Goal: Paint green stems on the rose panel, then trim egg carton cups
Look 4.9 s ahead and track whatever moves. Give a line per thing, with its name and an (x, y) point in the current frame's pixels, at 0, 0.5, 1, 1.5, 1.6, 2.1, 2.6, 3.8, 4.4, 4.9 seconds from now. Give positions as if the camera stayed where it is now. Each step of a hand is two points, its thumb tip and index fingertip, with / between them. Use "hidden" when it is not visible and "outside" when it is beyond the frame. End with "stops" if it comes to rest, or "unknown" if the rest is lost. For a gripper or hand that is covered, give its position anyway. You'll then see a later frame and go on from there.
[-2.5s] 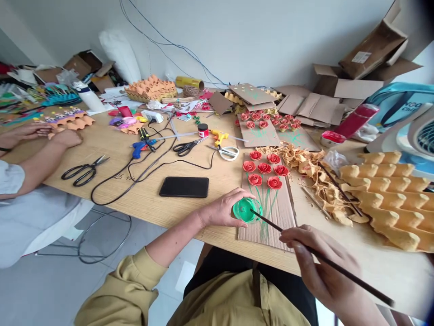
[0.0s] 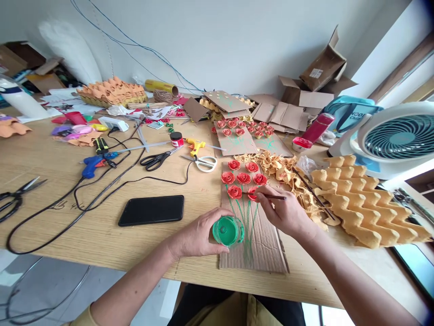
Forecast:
long dark paintbrush: (264, 195) (303, 249) (281, 266) (295, 261) (326, 249) (272, 182) (263, 179) (258, 190) (340, 248) (272, 259)
left hand: (229, 254)/(235, 218) (232, 251)/(235, 216) (236, 254)/(240, 218) (234, 252)/(238, 218) (233, 251)/(237, 218) (229, 252)/(237, 218) (228, 255)/(237, 220) (228, 249)/(234, 214) (229, 243)/(232, 210) (231, 244)/(233, 212)
right hand: (258, 196)/(254, 199) (296, 250)/(293, 266) (265, 262)/(258, 265) (279, 257)/(274, 265) (301, 241)/(292, 245) (268, 182)/(264, 182) (260, 180)/(257, 180) (250, 190)/(259, 205) (308, 239)/(294, 242) (258, 255)/(252, 260)

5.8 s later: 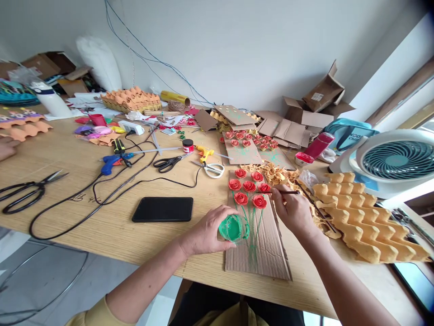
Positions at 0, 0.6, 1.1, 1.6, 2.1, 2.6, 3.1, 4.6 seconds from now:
clear cup of green paint: (233, 228) (233, 229) (232, 225) (232, 217) (231, 212) (226, 212) (224, 210) (218, 205)
long dark paintbrush: (279, 192) (269, 191) (284, 207) (296, 238) (313, 272) (326, 277) (325, 260) (231, 225)
left hand: (234, 247)/(240, 217) (235, 248)/(241, 217) (235, 247)/(240, 214) (238, 236)/(233, 204) (235, 227)/(229, 200) (232, 224)/(224, 199) (230, 223)/(222, 199) (221, 216)/(218, 192)
right hand: (273, 191)/(270, 194) (262, 189)/(261, 194) (276, 207)/(276, 219) (331, 278)/(315, 267) (334, 299)/(322, 286) (337, 279)/(324, 265) (321, 241)/(310, 234) (242, 229)/(234, 229)

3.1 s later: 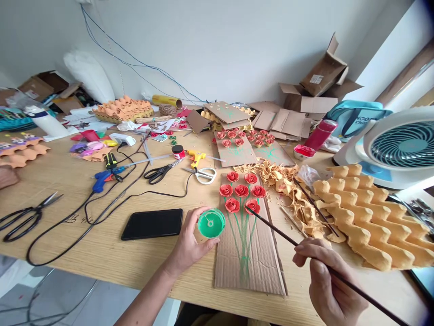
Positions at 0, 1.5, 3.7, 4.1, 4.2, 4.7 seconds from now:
clear cup of green paint: (211, 224) (205, 218) (199, 143) stops
long dark paintbrush: (328, 268) (228, 231) hidden (197, 137) stops
left hand: (218, 237)/(209, 211) (210, 229)/(204, 205) (201, 147)/(198, 138) (192, 137)/(191, 123) (189, 132)/(187, 120) (207, 246)/(213, 250)
right hand: (311, 262)/(298, 254) (223, 251)/(215, 251) unknown

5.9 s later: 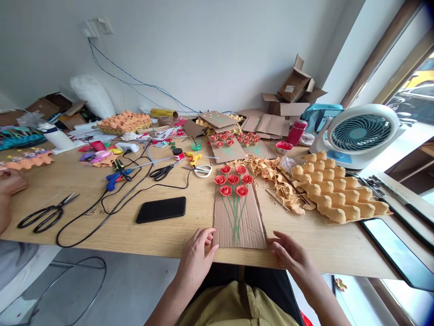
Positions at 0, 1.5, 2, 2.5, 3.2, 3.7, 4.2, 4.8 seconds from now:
clear cup of green paint: (197, 146) (197, 146) (195, 147) (193, 143) (224, 234) (222, 239) (230, 235) (228, 233)
long dark paintbrush: (193, 140) hidden hidden (202, 138) (263, 256) (251, 248) (265, 241) (291, 245)
left hand: (212, 245)/(216, 234) (203, 223)/(206, 214) unknown
right hand: (274, 241)/(270, 234) (226, 186)/(223, 181) (191, 149)/(199, 138) (190, 146)/(193, 129) (230, 249)/(223, 206) (240, 245)/(233, 247) (253, 241)/(244, 239) (264, 241)/(255, 239)

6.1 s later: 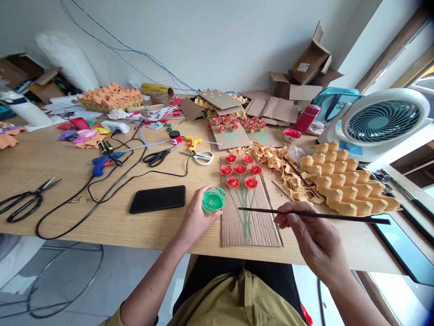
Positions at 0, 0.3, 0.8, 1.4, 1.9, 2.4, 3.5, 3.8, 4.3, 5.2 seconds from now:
long dark paintbrush: (313, 215) (308, 209) (301, 206) (274, 210) (286, 201) (292, 192) (271, 190) (278, 185) (295, 184) (220, 185)
left hand: (218, 210)/(212, 189) (215, 204)/(208, 184) (226, 242)/(229, 238) (227, 246)/(229, 249) (226, 247)/(229, 249) (225, 246)/(230, 249) (225, 245)/(229, 249) (225, 245)/(229, 249) (225, 245)/(230, 249) (214, 208)/(200, 178)
right hand: (289, 216)/(279, 213) (292, 210)/(284, 210) (286, 208)/(279, 210) (264, 216)/(259, 221) (272, 205)/(268, 209) (276, 196)/(275, 201) (263, 192)/(263, 200) (268, 188)/(268, 194) (284, 188)/(283, 194) (214, 190)/(214, 193)

